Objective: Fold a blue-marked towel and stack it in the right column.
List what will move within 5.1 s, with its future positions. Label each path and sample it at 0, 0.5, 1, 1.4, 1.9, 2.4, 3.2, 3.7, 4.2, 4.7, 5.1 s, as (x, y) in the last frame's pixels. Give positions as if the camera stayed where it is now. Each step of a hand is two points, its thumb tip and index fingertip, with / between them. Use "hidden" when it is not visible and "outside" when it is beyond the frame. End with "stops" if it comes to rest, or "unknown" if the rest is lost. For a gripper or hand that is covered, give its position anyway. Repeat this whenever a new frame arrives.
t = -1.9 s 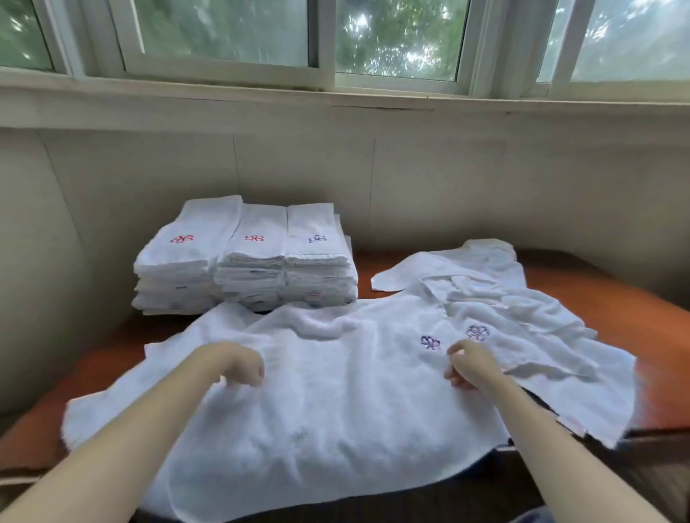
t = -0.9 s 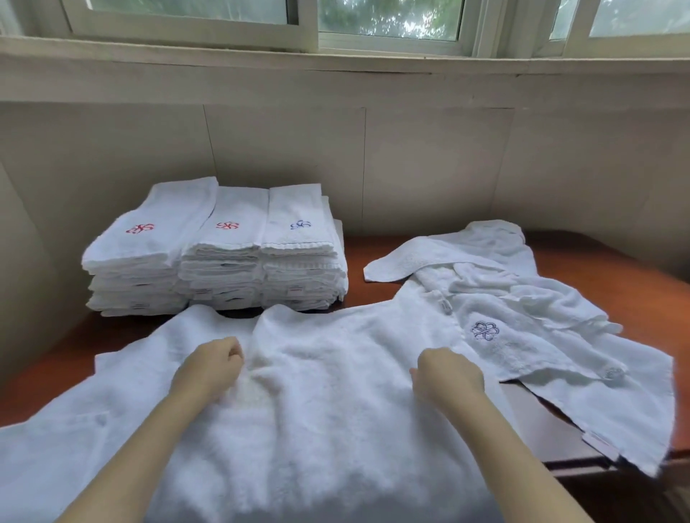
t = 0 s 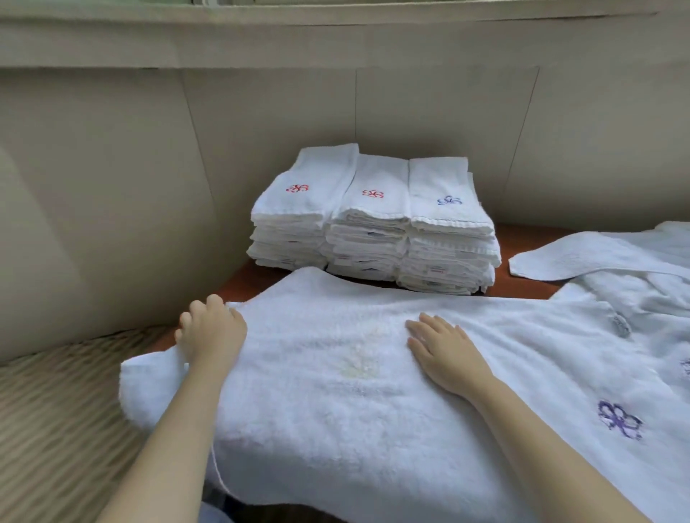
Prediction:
white towel with purple flower: (415, 399) (410, 401) (401, 404) (394, 406) (395, 399) (395, 395) (453, 359) (422, 391) (414, 405) (396, 395) (399, 375)
left hand: (224, 309)/(215, 308) (250, 320)/(228, 327) (194, 266)/(175, 251) (241, 318)/(233, 295) (288, 313)/(307, 276) (290, 302)/(298, 288) (319, 251)/(320, 252) (269, 302)/(265, 299) (232, 331)/(223, 331) (252, 281)/(223, 284) (198, 254)/(201, 273)
right hand: (410, 336)/(404, 319) (416, 343)/(409, 324) (451, 341)/(442, 321) (449, 340)/(441, 322) (513, 337)/(503, 339) (541, 329)/(520, 294) (684, 216)/(685, 207) (669, 382)/(658, 357) (635, 383)/(617, 370) (444, 350)/(439, 321) (439, 334)/(434, 309)

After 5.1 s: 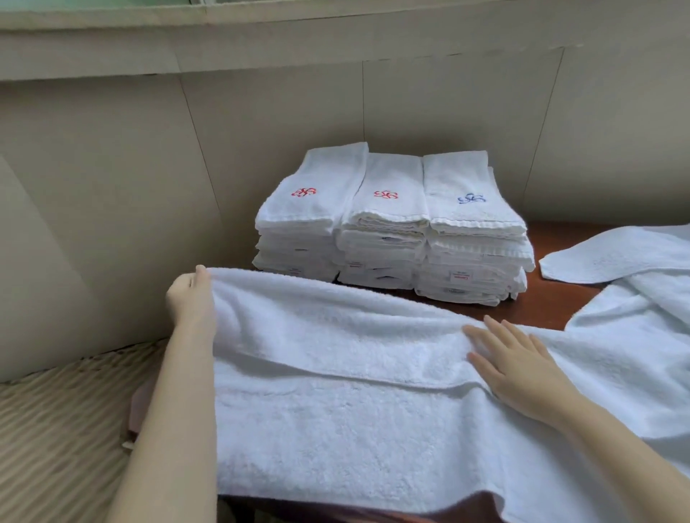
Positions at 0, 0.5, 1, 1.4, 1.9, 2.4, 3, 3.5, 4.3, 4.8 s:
white towel with purple flower: (426, 399) (435, 405) (436, 407) (446, 409) (510, 419) (581, 438) (635, 444) (633, 430) (570, 431) (524, 410)
left hand: (199, 267)/(202, 288) (207, 324)/(197, 341) (204, 339)/(184, 322) (426, 323)/(405, 304) (640, 375)/(619, 350) outside outside outside (521, 351)/(525, 348) (509, 341)/(495, 310)
right hand: (469, 350)/(461, 321) (484, 348)/(473, 330) (557, 361)/(542, 340) outside outside outside outside outside outside outside

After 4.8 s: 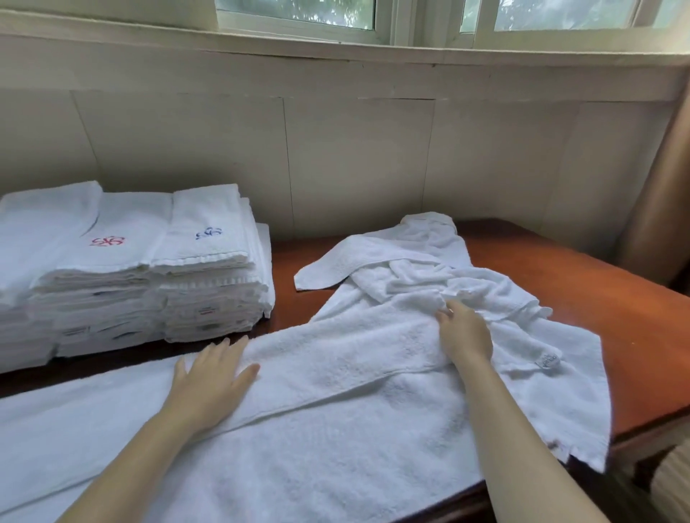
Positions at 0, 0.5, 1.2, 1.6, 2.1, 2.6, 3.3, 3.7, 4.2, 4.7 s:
white towel with purple flower: (275, 421) (240, 439) (219, 457) (210, 461) (221, 451) (236, 442) (184, 475) (178, 459) (203, 417) (198, 395)
left hand: (254, 361)/(245, 333) (195, 387)/(186, 352) (56, 423)/(43, 395) outside outside outside outside outside outside outside
right hand: (444, 310)/(442, 310) (448, 298)/(455, 305) (213, 392)/(221, 365) (68, 464)/(82, 418) (65, 463)/(81, 418) (148, 454)/(139, 423) outside outside (163, 385)/(172, 383) (181, 354)/(190, 354)

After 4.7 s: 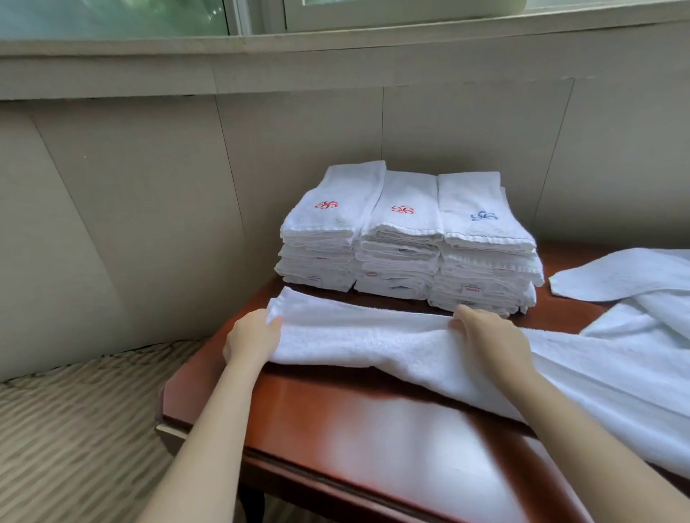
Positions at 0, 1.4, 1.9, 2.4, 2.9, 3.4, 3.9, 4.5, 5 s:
white towel with purple flower: (469, 361) (489, 369) (480, 359) (471, 360) (493, 361) (484, 364) (474, 357) stops
left hand: (272, 313)/(272, 327) (407, 322)/(402, 325) (387, 303)/(382, 310) (405, 316)/(400, 314) (388, 310)/(394, 308) (353, 312)/(356, 308) (347, 311)/(348, 309) (362, 307)/(361, 297) (273, 317)/(252, 316)
right hand: (458, 320)/(465, 323) outside outside (658, 371)/(643, 349) (565, 332)/(546, 316) (508, 334)/(502, 322) (495, 322)/(498, 327) (507, 320)/(509, 320) (389, 342)/(397, 316)

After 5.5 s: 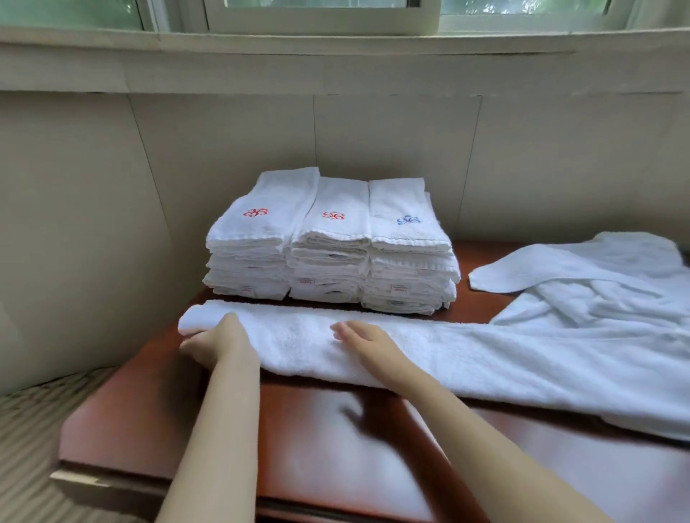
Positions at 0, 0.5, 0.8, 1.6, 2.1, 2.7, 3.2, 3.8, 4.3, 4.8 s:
white towel with purple flower: (431, 354) (491, 360) (468, 348) (432, 349) (452, 360) (467, 362) (459, 361) (488, 358) (451, 299) (433, 387)
left hand: (227, 316)/(203, 332) (423, 328)/(427, 328) (364, 313)/(363, 313) (338, 330)/(333, 337) (376, 347)/(343, 340) (391, 343)/(355, 340) (387, 347)/(361, 346) (397, 299)/(394, 305) (415, 317)/(416, 295) (382, 384)/(373, 374)
right hand: (336, 324)/(330, 335) (447, 318)/(443, 337) (514, 340)/(494, 317) (515, 330)/(514, 332) (558, 355)/(579, 363) (590, 360)/(599, 365) (525, 320)/(533, 307) (383, 385)/(397, 300) (543, 232)/(523, 230) (518, 333)/(522, 336)

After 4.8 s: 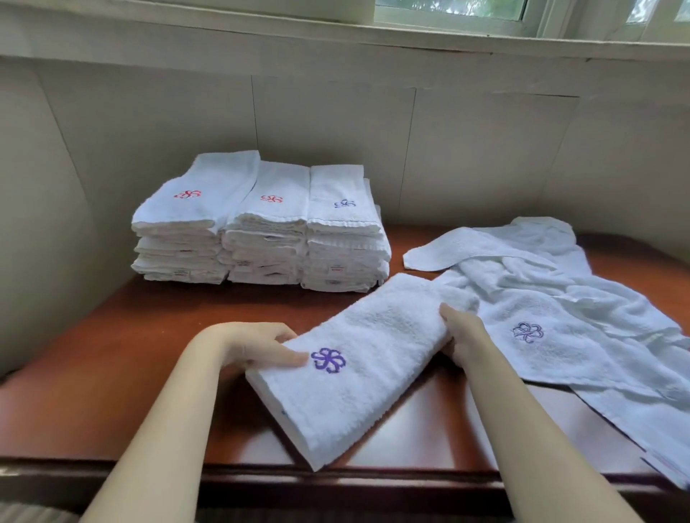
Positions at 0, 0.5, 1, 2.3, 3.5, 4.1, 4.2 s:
white towel with purple flower: (361, 356) (363, 366) (380, 362) (288, 180) (271, 181) (283, 205) (282, 202)
left hand: (310, 354)/(304, 347) (315, 401)/(331, 366) (354, 285)/(357, 286) (250, 115)/(257, 125) (249, 181)/(233, 185) (271, 165)/(256, 159) (269, 169)/(256, 163)
right hand: (437, 304)/(442, 307) (422, 307)/(431, 297) (410, 276)/(405, 265) (308, 118)/(313, 122) (276, 188)/(291, 191) (278, 170)/(284, 164) (274, 173)/(280, 172)

